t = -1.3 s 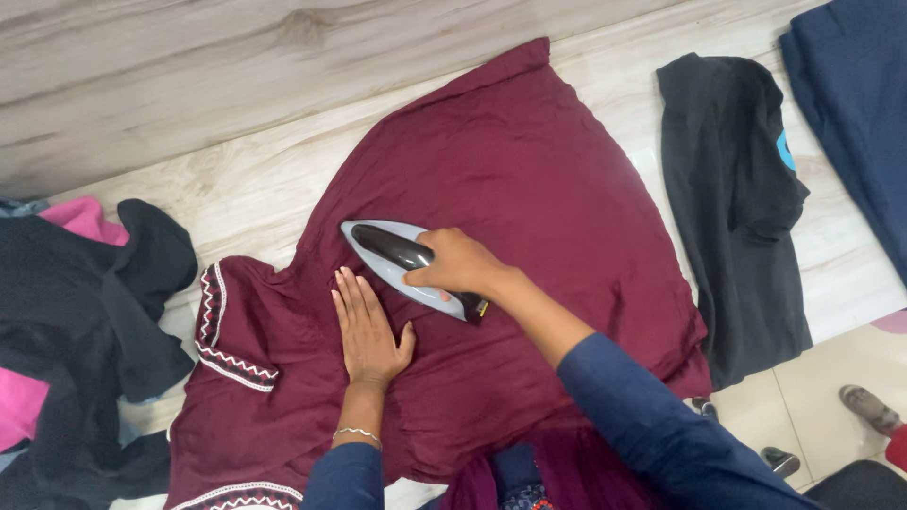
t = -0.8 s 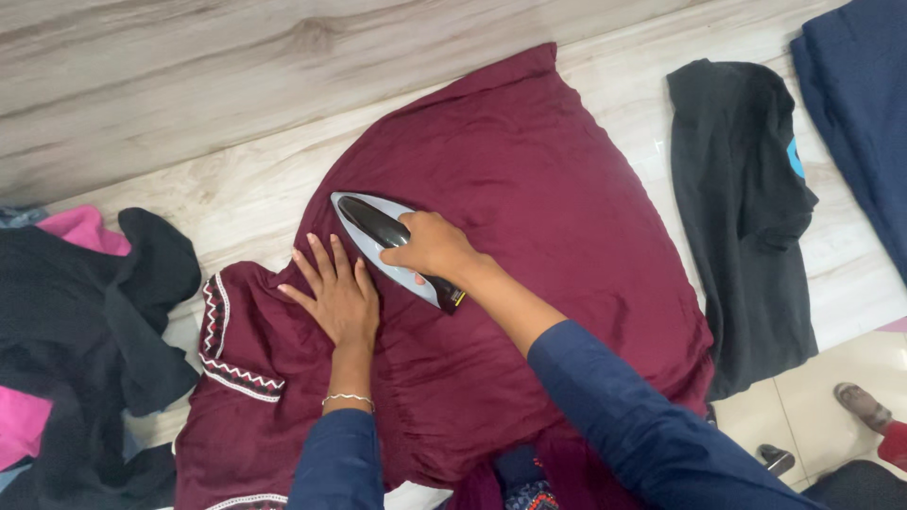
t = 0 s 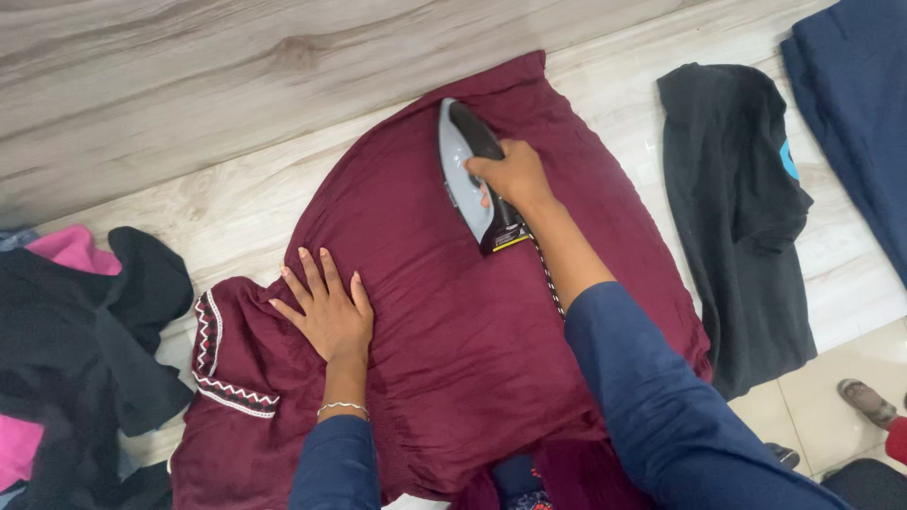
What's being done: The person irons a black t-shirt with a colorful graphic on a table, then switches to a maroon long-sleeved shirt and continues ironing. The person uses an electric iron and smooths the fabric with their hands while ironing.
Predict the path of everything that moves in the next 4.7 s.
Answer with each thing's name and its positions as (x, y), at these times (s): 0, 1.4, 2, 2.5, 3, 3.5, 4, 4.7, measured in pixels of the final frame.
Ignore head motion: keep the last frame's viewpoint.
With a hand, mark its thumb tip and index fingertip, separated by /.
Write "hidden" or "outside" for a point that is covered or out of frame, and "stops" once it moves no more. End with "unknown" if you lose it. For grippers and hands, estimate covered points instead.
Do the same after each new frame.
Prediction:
grey and black electric iron: (478, 180) (561, 320) (674, 228) (702, 305) (617, 316) (588, 329) (502, 354) (416, 401)
maroon top with white zigzag trim: (456, 305) (456, 305) (471, 272) (451, 269) (496, 260) (488, 258) (486, 266) (499, 284)
left hand: (356, 274)/(324, 249) (378, 265)/(346, 239) (572, 351)/(559, 294) (630, 326)/(623, 280) (472, 318)/(461, 292) (291, 284)/(257, 255) (451, 431)/(425, 377) (412, 445)/(335, 405)
right hand: (468, 166)/(482, 171) (562, 325)/(570, 325) (672, 228)/(680, 237) (699, 317)/(708, 324) (617, 326)/(626, 328) (592, 334)/(600, 337) (512, 380)/(522, 362) (416, 422)/(429, 400)

